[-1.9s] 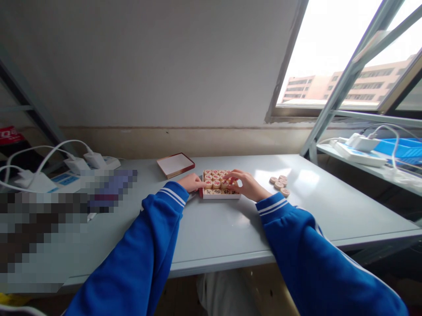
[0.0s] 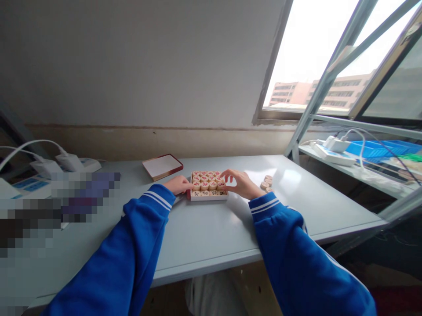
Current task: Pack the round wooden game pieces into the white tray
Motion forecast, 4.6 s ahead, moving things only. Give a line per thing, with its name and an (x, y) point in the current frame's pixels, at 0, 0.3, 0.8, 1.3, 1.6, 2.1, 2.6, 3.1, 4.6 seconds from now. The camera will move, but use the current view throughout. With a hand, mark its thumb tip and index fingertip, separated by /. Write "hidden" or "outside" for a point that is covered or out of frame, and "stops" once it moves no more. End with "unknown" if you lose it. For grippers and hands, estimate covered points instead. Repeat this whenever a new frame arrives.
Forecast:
round wooden game piece: hidden hidden hidden (257, 177) (240, 176) (203, 186) stops
round wooden game piece: hidden hidden hidden hidden hidden (250, 185) (248, 184) (210, 185) (211, 188)
round wooden game piece: hidden hidden hidden hidden hidden (262, 188) (262, 188) (262, 188) (219, 185)
left hand: (200, 186)/(186, 195) (198, 187)/(185, 194) (194, 187)/(185, 194) (197, 185)/(193, 195) (200, 185)/(197, 195) stops
right hand: (221, 187)/(221, 179) (221, 186)/(221, 181) (232, 175)/(228, 173) (253, 176)/(252, 179) (238, 175)/(237, 175) (205, 191)/(201, 185) (247, 181)/(249, 181) (213, 187)/(211, 182) (220, 183)/(219, 180)

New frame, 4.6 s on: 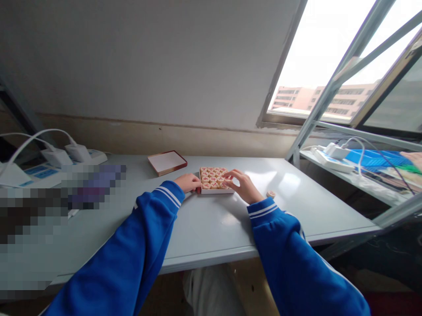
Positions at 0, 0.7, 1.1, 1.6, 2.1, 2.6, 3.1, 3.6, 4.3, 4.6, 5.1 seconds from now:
red and yellow box lid: (167, 162) (167, 162) (167, 162) (166, 160) (164, 162) (187, 148) (214, 166) (218, 178) (209, 178) (210, 181) (214, 168)
round wooden game piece: (271, 194) (270, 190) (230, 180) (229, 183) (232, 184) hidden hidden hidden hidden hidden hidden
left hand: (202, 185)/(199, 194) (202, 185)/(199, 193) (205, 184)/(199, 192) (186, 168)/(185, 163) (176, 171)/(178, 169) (184, 149)/(181, 148) (197, 154)/(198, 153) (206, 174)/(203, 167) (200, 173)/(198, 166) (198, 170)/(195, 168) (205, 163)/(197, 150)
right hand: (224, 181)/(223, 179) (265, 190)/(267, 189) (228, 181)/(229, 176) (226, 187)/(227, 181) (228, 184)/(227, 182) (230, 182)/(228, 181) (233, 173)/(230, 162) (233, 178)/(234, 171) (215, 177)/(218, 167) (219, 172)/(221, 164) (227, 166)/(231, 152)

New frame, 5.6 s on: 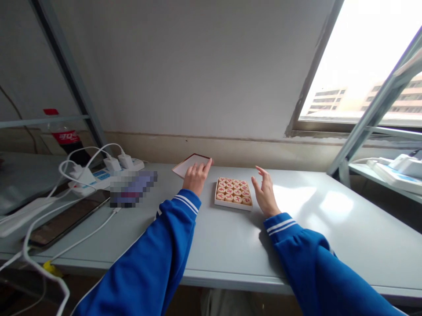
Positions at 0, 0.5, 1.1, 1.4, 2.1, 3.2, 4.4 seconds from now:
red and yellow box lid: (191, 166) (178, 176) stops
round wooden game piece: (244, 183) (244, 183) (253, 174) (258, 185) hidden hidden hidden
left hand: (201, 173)/(211, 160) (213, 172)/(217, 168) (218, 179)/(222, 179) stops
right hand: (253, 177)/(256, 166) (242, 182)/(239, 181) (253, 174)/(253, 172) (259, 181)/(260, 178) (245, 190)/(244, 186) (249, 195)/(246, 193) (250, 208)/(249, 202)

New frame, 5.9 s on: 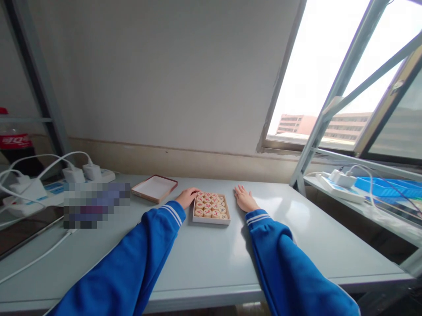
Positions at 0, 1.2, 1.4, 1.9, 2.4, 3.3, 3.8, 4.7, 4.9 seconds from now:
round wooden game piece: (214, 197) (242, 195) (242, 195) (244, 195) hidden hidden hidden hidden hidden
round wooden game piece: (215, 202) (215, 202) (215, 202) (216, 201) (240, 195) hidden hidden hidden hidden
right hand: (237, 194)/(235, 188) (242, 194)/(239, 194) (237, 194)/(233, 188) (217, 203)/(214, 201) (241, 197)/(239, 197) (221, 208)/(220, 203) (236, 204)/(231, 197) (223, 213)/(220, 210) (223, 215)/(221, 212)

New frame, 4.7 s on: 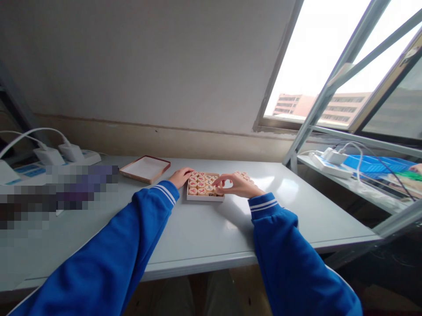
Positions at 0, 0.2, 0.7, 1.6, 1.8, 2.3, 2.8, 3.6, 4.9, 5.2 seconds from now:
round wooden game piece: (212, 189) (216, 189) (248, 188) hidden hidden hidden hidden hidden hidden hidden
round wooden game piece: (202, 176) (202, 176) (202, 176) (202, 176) (202, 176) (202, 175) (246, 175) hidden hidden hidden
right hand: (217, 191)/(214, 188) (217, 193)/(215, 190) (247, 188)/(246, 187) (246, 176)/(240, 170) (247, 168)/(243, 162) (205, 177)/(201, 174) (245, 174)/(243, 171) (209, 183)/(199, 177) (206, 191)/(200, 184) (204, 188)/(199, 183)

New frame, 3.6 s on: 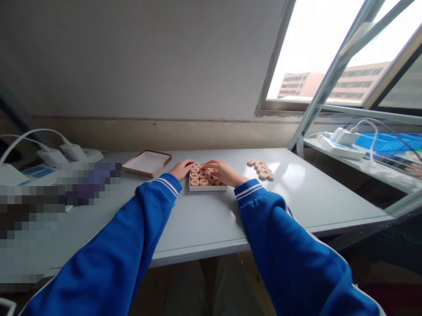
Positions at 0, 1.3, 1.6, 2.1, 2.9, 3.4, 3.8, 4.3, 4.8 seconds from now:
round wooden game piece: (204, 182) hidden hidden hidden (203, 180) (252, 174) hidden hidden hidden
round wooden game piece: hidden (203, 174) (202, 174) (250, 171) hidden hidden hidden hidden hidden
right hand: (210, 173)/(201, 168) (208, 181)/(201, 174) (205, 178)/(201, 174) (251, 169)/(248, 167) (205, 182)/(200, 177) (255, 173)/(252, 168) (237, 163)/(236, 155) (229, 158)/(222, 153) (199, 168)/(196, 164)

